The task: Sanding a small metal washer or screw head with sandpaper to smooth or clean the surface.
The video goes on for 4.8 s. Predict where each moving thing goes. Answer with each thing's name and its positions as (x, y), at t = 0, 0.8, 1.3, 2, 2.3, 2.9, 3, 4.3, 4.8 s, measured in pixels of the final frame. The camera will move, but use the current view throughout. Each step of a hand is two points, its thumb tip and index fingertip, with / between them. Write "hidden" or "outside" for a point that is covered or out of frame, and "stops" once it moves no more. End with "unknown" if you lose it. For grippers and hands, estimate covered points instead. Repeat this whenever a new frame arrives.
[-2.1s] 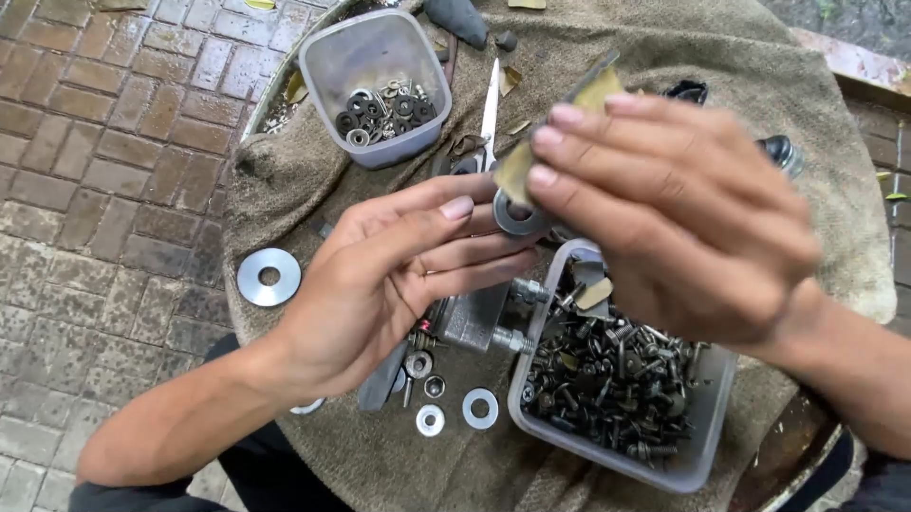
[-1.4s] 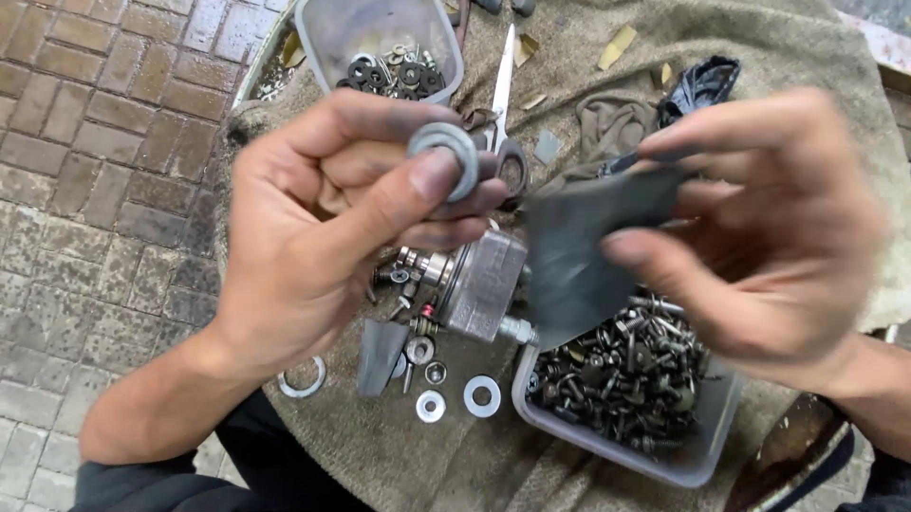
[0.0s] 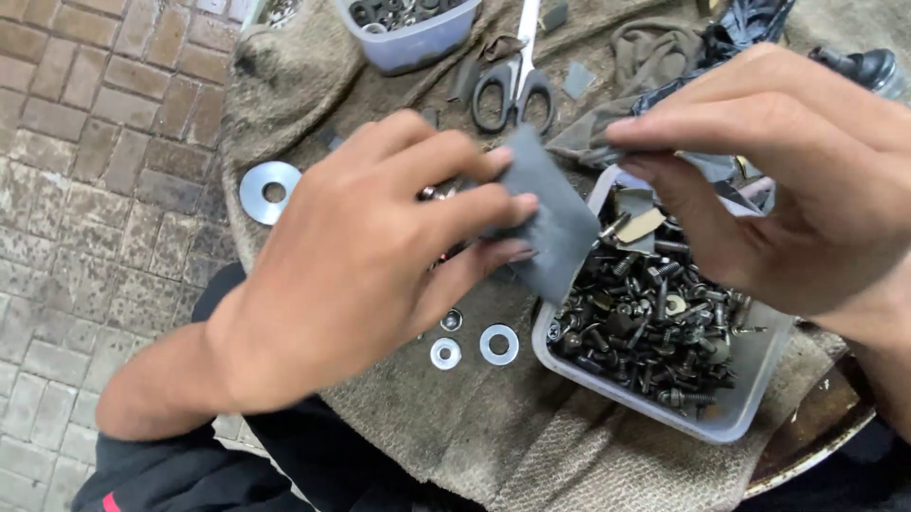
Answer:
small metal washer: (615, 152) (594, 169) (514, 214) (511, 191) (516, 192) (526, 195) (525, 199) hidden hidden
grey sandpaper sheet with yellow backing: (545, 216) (519, 217) (491, 225) (482, 212) (486, 226) (507, 220) (508, 221) (495, 211) (496, 217)
left hand: (525, 247)/(513, 202) (497, 200)/(484, 188) (478, 204)/(486, 172) (508, 271)/(514, 123) (525, 280)/(520, 130) (519, 275)/(495, 214) (528, 265)/(497, 216) (518, 272)/(530, 116) (517, 282)/(524, 118)
right hand: (623, 150)/(622, 123) (615, 181)/(626, 158) (522, 243)/(521, 221) (526, 223)/(511, 188) (533, 216)/(515, 179) (539, 213)/(531, 192) (541, 214)/(529, 199) (541, 194)/(522, 175) (538, 185)/(522, 172)

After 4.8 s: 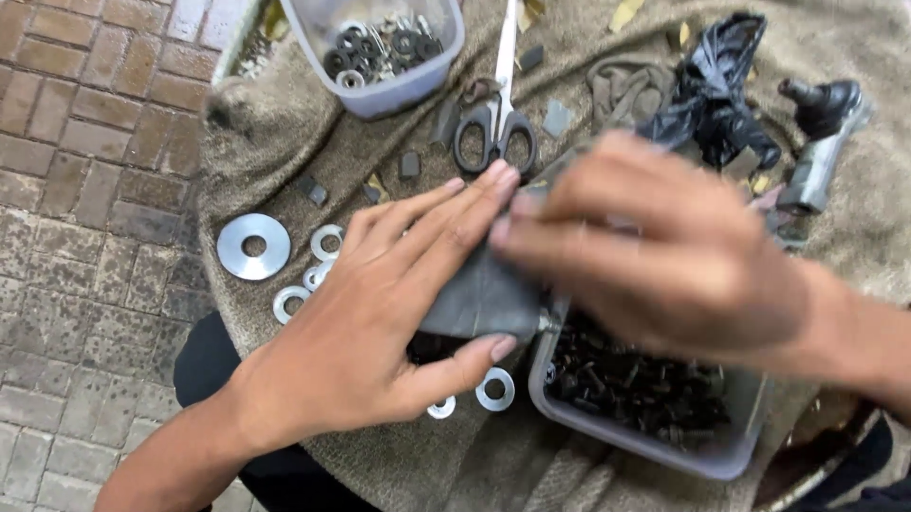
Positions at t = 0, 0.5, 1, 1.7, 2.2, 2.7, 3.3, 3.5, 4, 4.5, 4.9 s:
small metal washer: hidden (514, 262) hidden hidden hidden hidden hidden hidden hidden hidden (492, 312)
left hand: (508, 344)/(505, 180) (511, 353)/(521, 185) (503, 349)/(530, 192) (507, 354)/(526, 197) (500, 353)/(523, 200) (503, 352)/(517, 190) stops
right hand: (523, 247)/(507, 234) (517, 293)/(510, 249) (526, 295)/(513, 263) (522, 268)/(512, 254) (519, 272)/(505, 257) (520, 268)/(511, 250) (511, 273)/(506, 264) (521, 263)/(514, 246) (534, 255)/(520, 238) (536, 256)/(516, 242) (513, 350)/(483, 332)

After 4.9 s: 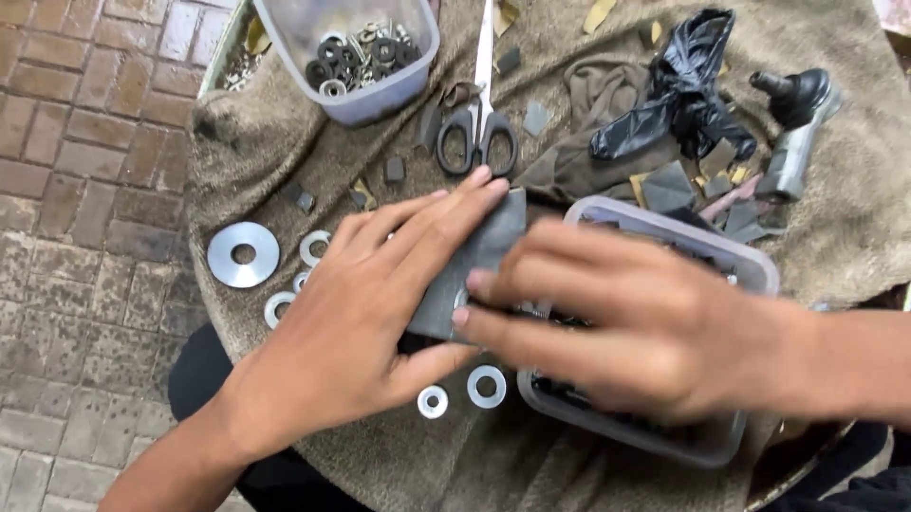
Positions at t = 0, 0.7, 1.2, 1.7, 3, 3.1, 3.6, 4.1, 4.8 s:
small metal washer: (471, 303) (484, 267) (477, 292) (478, 293) (487, 291) (500, 227) (497, 231) (477, 279) (481, 294)
right hand: (493, 340)/(462, 323) (499, 295)/(487, 278) (498, 334)/(480, 306) (501, 342)/(486, 313) (495, 331)/(489, 312) (511, 246)/(506, 240) (508, 247)/(498, 242) (503, 289)/(483, 288) (486, 333)/(481, 310)

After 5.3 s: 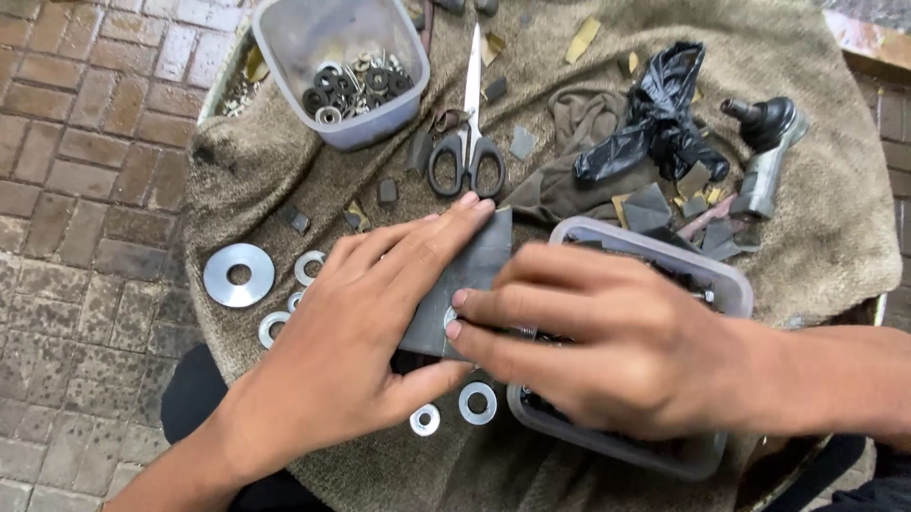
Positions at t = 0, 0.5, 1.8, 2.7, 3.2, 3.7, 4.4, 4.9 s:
small metal washer: (460, 317) (456, 317) (447, 326) hidden hidden hidden (465, 286) (460, 307)
right hand: (478, 361)/(460, 339) (478, 363)/(460, 336) (470, 373)/(454, 352) (481, 314)/(475, 291) (499, 303)/(479, 291) (508, 289)/(477, 286) (503, 277)/(456, 293) (491, 299)/(460, 311)

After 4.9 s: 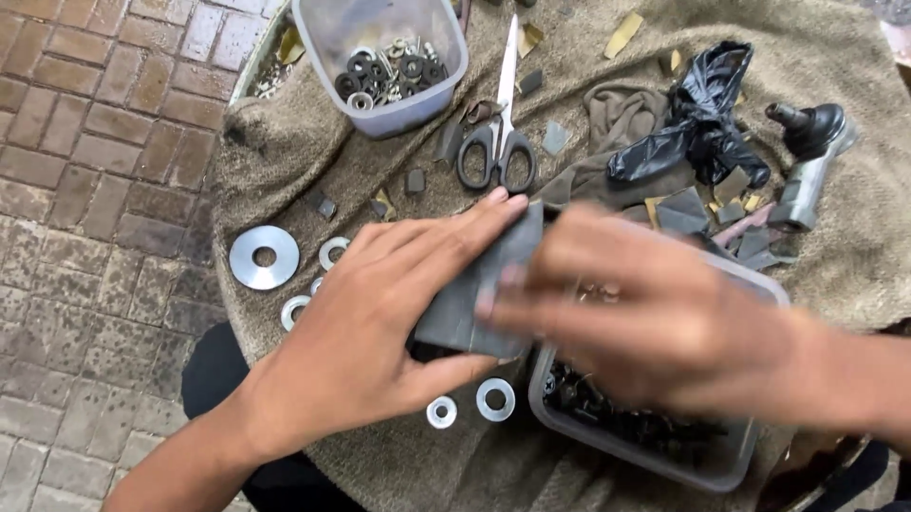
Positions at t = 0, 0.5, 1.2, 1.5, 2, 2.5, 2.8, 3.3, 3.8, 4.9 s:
small metal washer: (492, 302) (492, 302) (495, 282) (493, 297) (497, 312) (502, 316) (506, 317) (564, 233) (542, 199) (553, 160)
grey sandpaper sheet with yellow backing: (477, 284) (479, 284) (478, 288) (479, 285) (478, 289) (486, 294) (503, 291) (492, 312) (492, 312) (571, 342)
left hand: (507, 358)/(516, 205) (504, 354)/(516, 201) (499, 352)/(514, 203) (499, 354)/(514, 205) (506, 359)/(513, 202) (517, 418)/(512, 197) (508, 364)/(518, 291) (580, 222)/(533, 269) (545, 165)/(559, 192) (541, 178)/(562, 136)
right hand: (526, 296)/(493, 306) (515, 307)/(485, 315) (537, 315)/(494, 290) (535, 336)/(490, 310) (508, 341)/(496, 328) (537, 321)/(520, 303) (577, 230)/(569, 218) (585, 301)/(569, 211) (587, 300)/(617, 218) (653, 312)/(619, 293)

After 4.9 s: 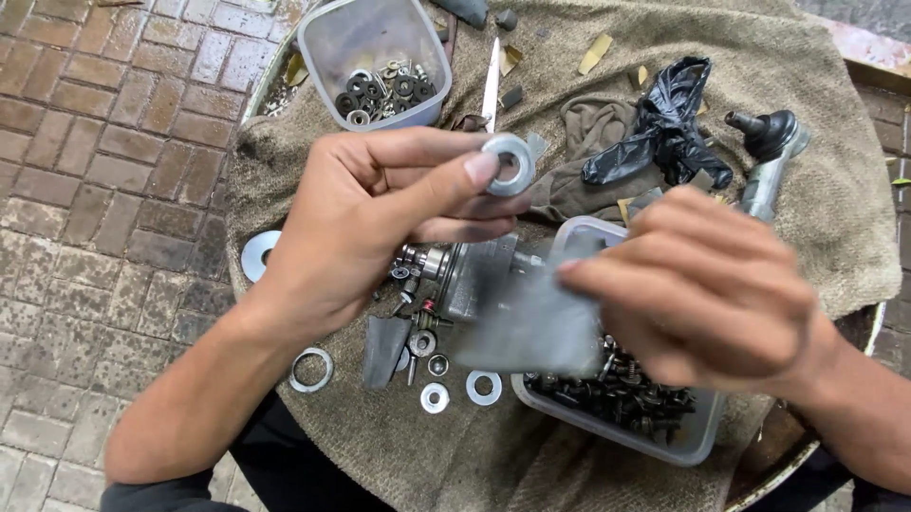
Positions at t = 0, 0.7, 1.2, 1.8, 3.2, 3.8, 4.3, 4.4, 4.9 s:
small metal washer: (505, 164) hidden hidden (489, 213) hidden hidden hidden hidden hidden
grey sandpaper sheet with yellow backing: (534, 320) (567, 311) (554, 304) (547, 207) (535, 246) (533, 262) (518, 273) (528, 249) (534, 252)
left hand: (493, 178)/(514, 145) (516, 234)/(529, 226) (513, 265)/(566, 238) (467, 221)/(505, 192) (456, 236)/(524, 205) (466, 240)/(540, 225) (441, 234)/(513, 205) (434, 225)/(516, 185) (413, 208)/(519, 208)
right hand: (600, 292)/(572, 276) (587, 494)/(550, 259) (534, 301)/(513, 292) (506, 232)/(492, 205) (525, 239)/(515, 242) (509, 297)/(500, 281) (515, 329)/(479, 291) (515, 292)/(501, 262) (526, 269)/(514, 262)

